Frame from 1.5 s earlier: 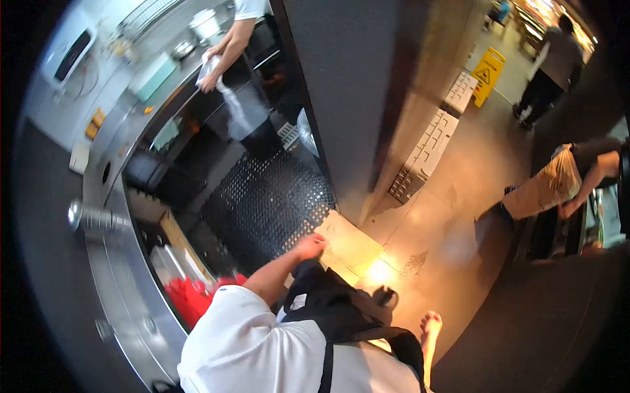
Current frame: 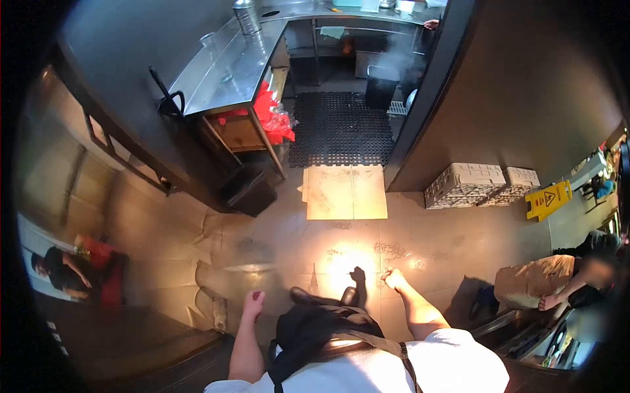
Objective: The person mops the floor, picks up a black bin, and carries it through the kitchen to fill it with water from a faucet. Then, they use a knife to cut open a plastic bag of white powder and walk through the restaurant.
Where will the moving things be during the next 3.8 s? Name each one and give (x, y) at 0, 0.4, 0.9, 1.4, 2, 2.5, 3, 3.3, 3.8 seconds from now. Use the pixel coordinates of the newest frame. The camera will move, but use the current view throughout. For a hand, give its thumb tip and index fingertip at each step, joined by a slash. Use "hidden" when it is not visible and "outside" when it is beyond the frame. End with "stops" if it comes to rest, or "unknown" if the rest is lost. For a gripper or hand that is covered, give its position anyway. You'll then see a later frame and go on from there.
clear plastic strip curtain: (138, 251) (138, 251) (122, 255) (103, 208) (103, 215) (102, 221) stops
left hand: (262, 292)/(260, 293) (250, 326)/(251, 330) (158, 255)/(160, 254) (79, 219)/(75, 223) (98, 256)/(98, 257) (93, 212)/(94, 215) (94, 183)/(93, 184) (96, 155)/(98, 157) (108, 153)/(108, 153)
right hand: (382, 278)/(382, 275) (358, 283)/(363, 278) (312, 280)/(314, 278) (111, 215)/(110, 215) (131, 177)/(134, 173) (128, 181)/(131, 180) (117, 195)/(119, 196) (108, 188)/(111, 190) (103, 168)/(105, 170)

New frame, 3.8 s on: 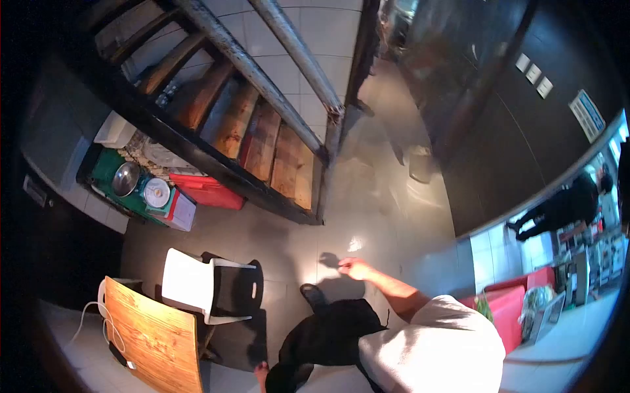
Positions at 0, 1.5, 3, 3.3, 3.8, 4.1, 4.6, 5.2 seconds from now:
left hand: (268, 359)/(268, 362) (308, 341)/(302, 339) (262, 314)/(263, 315) (267, 336)/(266, 336) (254, 359)/(251, 360) (263, 331)/(261, 331) (285, 343)/(282, 341) (268, 339)/(265, 339)
right hand: (341, 270)/(342, 264) (438, 332)/(429, 332) (388, 362)/(386, 365) (354, 342)/(359, 334) (321, 361)/(321, 350) (330, 361)/(333, 349) (356, 360)/(361, 349) (366, 364)/(372, 361)

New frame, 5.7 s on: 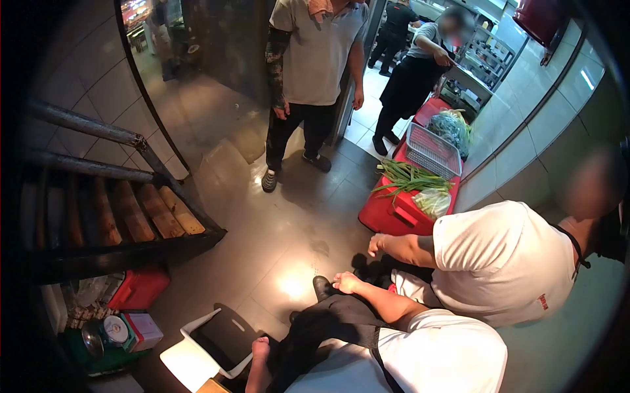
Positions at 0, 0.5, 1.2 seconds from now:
right hand: (332, 285)/(335, 279) (320, 293)/(319, 285) (223, 186)/(205, 190)

